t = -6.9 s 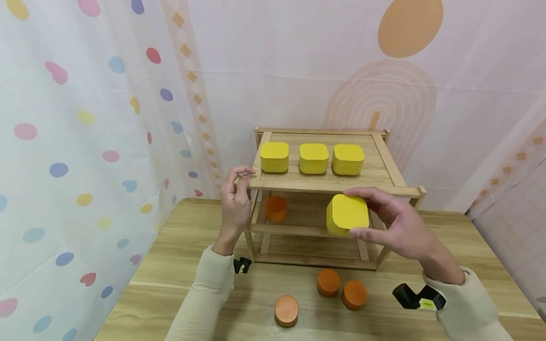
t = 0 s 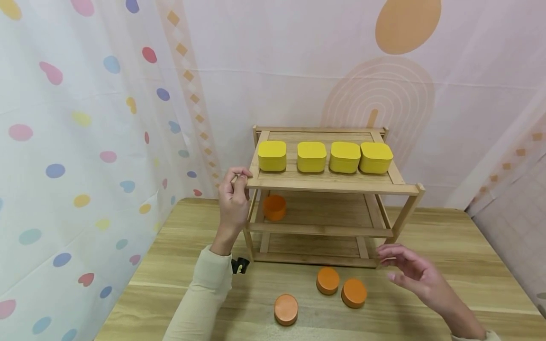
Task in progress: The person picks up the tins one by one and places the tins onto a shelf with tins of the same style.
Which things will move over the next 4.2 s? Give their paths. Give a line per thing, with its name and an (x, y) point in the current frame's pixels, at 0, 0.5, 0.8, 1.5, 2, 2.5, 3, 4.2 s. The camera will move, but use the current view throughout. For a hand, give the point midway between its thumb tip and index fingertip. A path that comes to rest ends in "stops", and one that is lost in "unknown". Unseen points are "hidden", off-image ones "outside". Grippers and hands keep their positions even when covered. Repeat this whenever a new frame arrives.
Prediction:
orange round tin: (354, 293) (354, 293) (354, 293) (354, 292) (354, 293) (354, 293) (353, 293) (355, 272)
right hand: (370, 263) (357, 275) (351, 282) (341, 286) (340, 288) (340, 289) (340, 288) (343, 268)

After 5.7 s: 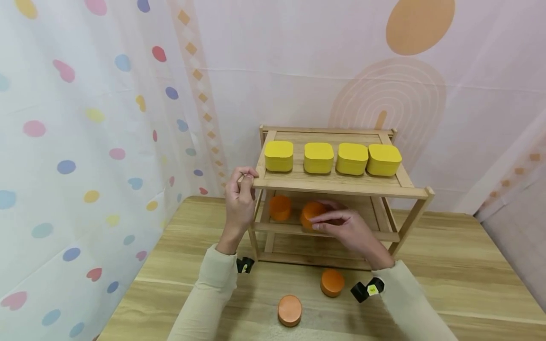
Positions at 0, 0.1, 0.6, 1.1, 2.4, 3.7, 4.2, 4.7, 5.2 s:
right hand: (300, 224) (296, 221) (291, 219) (292, 217) (323, 256) (317, 287) (320, 293) stops

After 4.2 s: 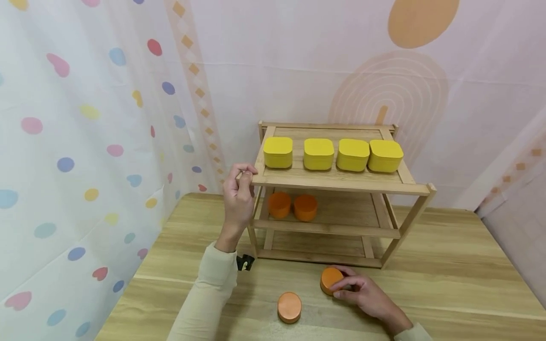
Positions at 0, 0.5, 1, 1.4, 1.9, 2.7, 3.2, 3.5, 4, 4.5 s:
orange round tin: (332, 280) (332, 281) (331, 281) (331, 282) (329, 278) (337, 250) (336, 224) (335, 216) (334, 208) (333, 209)
right hand: (320, 290) (321, 291) (320, 290) (320, 288) (318, 284) (327, 262) (325, 234) (322, 223) (321, 214) (320, 216)

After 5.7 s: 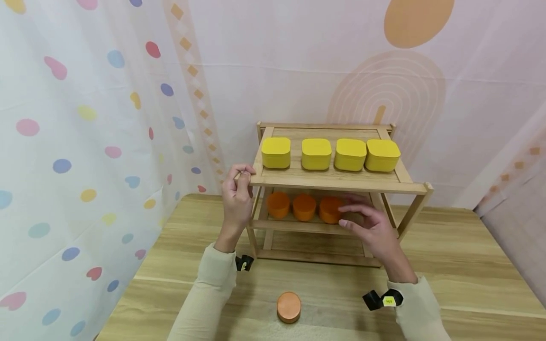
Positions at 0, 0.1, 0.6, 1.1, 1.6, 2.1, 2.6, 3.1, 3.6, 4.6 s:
right hand: (327, 217) (327, 219) (306, 254) (284, 287) (275, 298) (274, 305) (276, 313) stops

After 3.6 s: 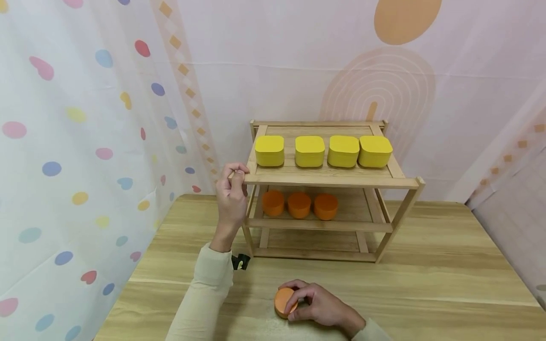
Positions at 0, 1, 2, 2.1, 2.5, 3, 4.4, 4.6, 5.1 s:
orange round tin: (286, 302) (286, 301) (296, 286) (300, 284) (315, 272) (333, 250) (356, 203) stops
right hand: (275, 312) (276, 310) (286, 296) (290, 294) (305, 283) (324, 265) (340, 210) stops

